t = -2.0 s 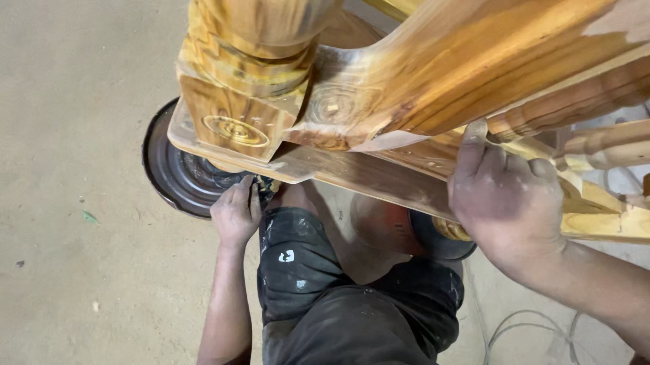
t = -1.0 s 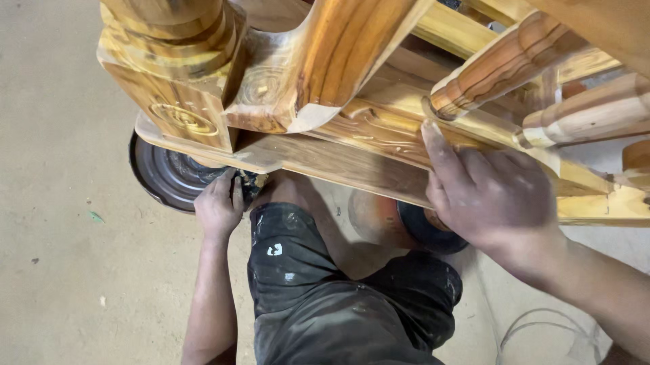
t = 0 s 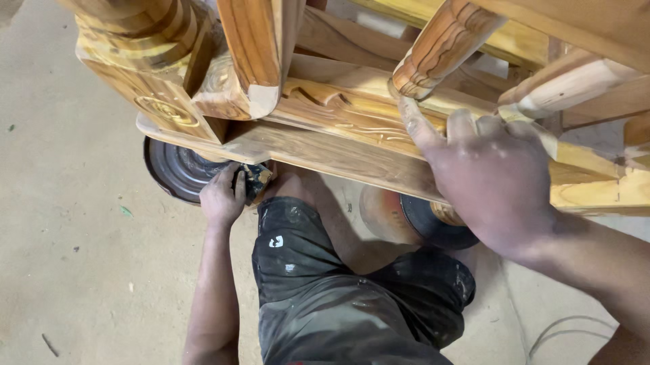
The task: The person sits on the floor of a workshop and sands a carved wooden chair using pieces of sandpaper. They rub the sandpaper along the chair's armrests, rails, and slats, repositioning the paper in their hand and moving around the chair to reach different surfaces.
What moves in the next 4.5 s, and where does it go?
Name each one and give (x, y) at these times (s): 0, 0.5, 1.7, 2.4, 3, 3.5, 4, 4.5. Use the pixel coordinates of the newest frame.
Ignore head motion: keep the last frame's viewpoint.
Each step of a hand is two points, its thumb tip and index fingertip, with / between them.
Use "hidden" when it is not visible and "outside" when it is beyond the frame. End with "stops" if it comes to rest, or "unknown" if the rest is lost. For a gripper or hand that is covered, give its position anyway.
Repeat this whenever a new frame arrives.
left hand: (241, 174)/(237, 164) (242, 175)/(238, 166) (238, 174)/(235, 165) (237, 175)/(233, 167) (238, 173)/(235, 166) (240, 173)/(235, 164) (242, 173)/(237, 167) (237, 181)/(244, 176)
right hand: (448, 143)/(413, 110) (416, 171)/(430, 107) (392, 164)/(391, 124) (407, 152)/(415, 95) (399, 103)/(413, 85) (384, 114)/(402, 95) (368, 148)/(387, 117) (407, 201)/(416, 166)

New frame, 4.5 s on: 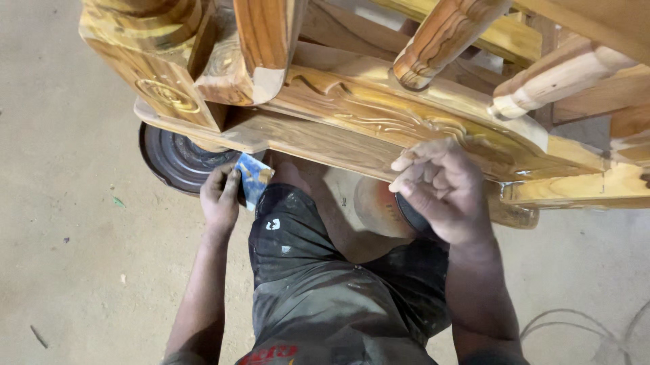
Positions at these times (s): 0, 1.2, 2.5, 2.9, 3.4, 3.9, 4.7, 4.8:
blue putty scraper card: (252, 179) (439, 278) (490, 257) (586, 279) outside hidden hidden hidden
left hand: (235, 170)/(241, 165) (431, 259)/(434, 264) (478, 238)/(483, 241) (556, 260)/(561, 267) outside unknown
right hand: (404, 185)/(412, 152) (468, 294)/(478, 277) (518, 261)/(532, 243) (600, 288)/(632, 254) unknown

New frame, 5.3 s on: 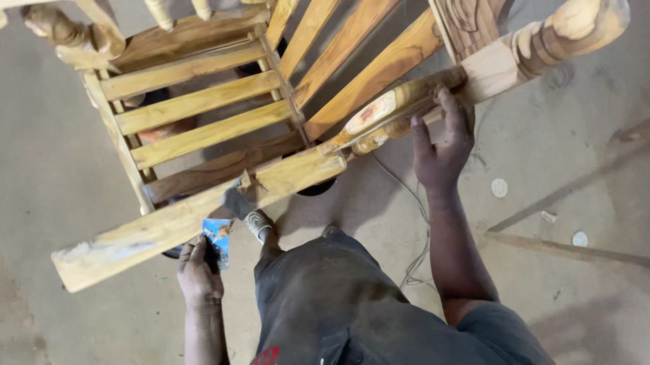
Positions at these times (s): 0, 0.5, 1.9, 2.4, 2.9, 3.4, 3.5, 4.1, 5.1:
blue putty scraper card: (215, 241) (184, 196) stops
left hand: (198, 237)/(202, 234) (167, 185)/(169, 187) (163, 187)/(166, 190) (164, 190)/(168, 193) (166, 194)/(168, 196) (164, 195)/(168, 195) (166, 192)/(169, 193) stops
right hand: (417, 119)/(440, 91) (405, 137)/(426, 109) (461, 112)/(472, 56) (471, 107)/(475, 54) (472, 106)/(474, 60) (463, 144)/(467, 97) (464, 130)/(475, 76) (390, 163)/(394, 120) (390, 157)/(392, 121)

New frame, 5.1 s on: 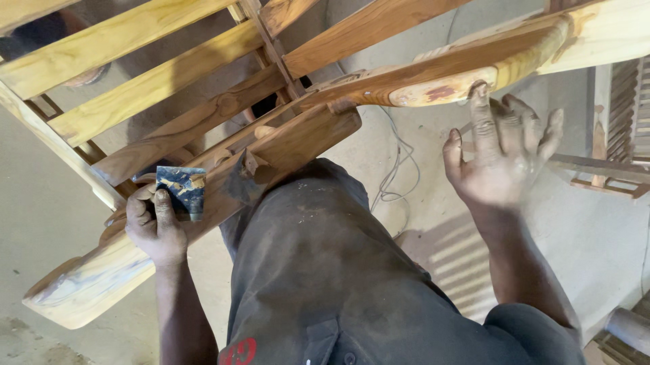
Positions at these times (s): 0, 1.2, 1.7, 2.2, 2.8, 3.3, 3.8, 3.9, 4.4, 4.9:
blue putty scraper card: (181, 192) (182, 190) (182, 189) (179, 193) (279, 219) (365, 198) (338, 207) (324, 217) (291, 240) (267, 242)
left hand: (161, 192)/(160, 191) (160, 192)/(159, 189) (163, 192)/(161, 190) (156, 195)/(157, 194) (254, 220)/(257, 214) (352, 186)/(355, 177) (320, 209)/(323, 200) (306, 221)/(310, 214) (274, 247)/(278, 240) (248, 250)/(252, 244)
right hand: (460, 138)/(474, 99) (434, 136)/(451, 89) (414, 146)/(422, 104) (367, 171)/(367, 167) (375, 146)/(368, 148) (395, 202)/(378, 185) (390, 155)/(384, 147) (372, 132)/(372, 130) (334, 127)/(332, 98) (337, 121)/(327, 95)

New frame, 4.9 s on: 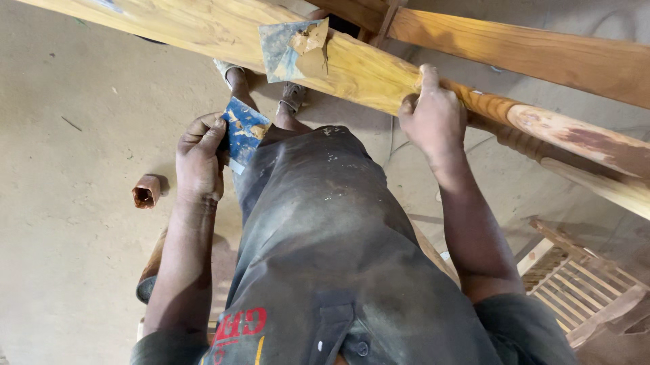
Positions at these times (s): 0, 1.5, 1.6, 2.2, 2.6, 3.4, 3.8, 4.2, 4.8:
blue putty scraper card: (244, 133) (292, 163) (292, 163) (299, 168) (245, 176) (270, 151) (260, 159) (260, 167) (260, 159)
left hand: (220, 121)/(229, 120) (272, 153)/(279, 152) (273, 155)/(280, 153) (283, 159)/(289, 158) (238, 163)/(241, 157) (262, 138)/(262, 133) (249, 146)/(251, 142) (248, 154)/(251, 150) (242, 150)/(249, 148)
right hand: (410, 99)/(427, 68) (467, 139)/(455, 109) (457, 156)/(457, 126) (444, 123)/(441, 115) (441, 132)/(433, 123) (423, 158)/(416, 159) (438, 125)/(430, 121) (435, 132)/(435, 122) (391, 155)/(398, 107)

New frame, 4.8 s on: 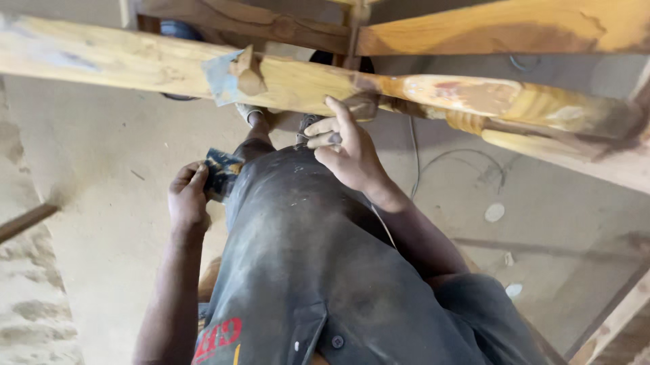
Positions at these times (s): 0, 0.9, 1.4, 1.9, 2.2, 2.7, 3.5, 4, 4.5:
blue putty scraper card: (221, 174) (245, 122) (326, 47) (345, 67) (212, 109) (230, 149) (259, 211) (274, 243) (256, 221)
pale metal scraper with lump of tan putty: (235, 76) (235, 76) (237, 60) (230, 57) outside (48, 178) (288, 237) (309, 263) (283, 240)
left hand: (203, 167)/(211, 166) (221, 121)/(230, 118) (221, 94)/(184, 38) (207, 69)/(192, 47) outside (41, 197)/(32, 176) (265, 255)/(272, 237) (278, 277)/(287, 264) (262, 260)/(266, 240)
right hand: (318, 150)/(323, 106) (245, 152)/(254, 131) (320, 80)/(322, 62) (340, 93)/(343, 83) (223, 105)/(217, 98) unknown

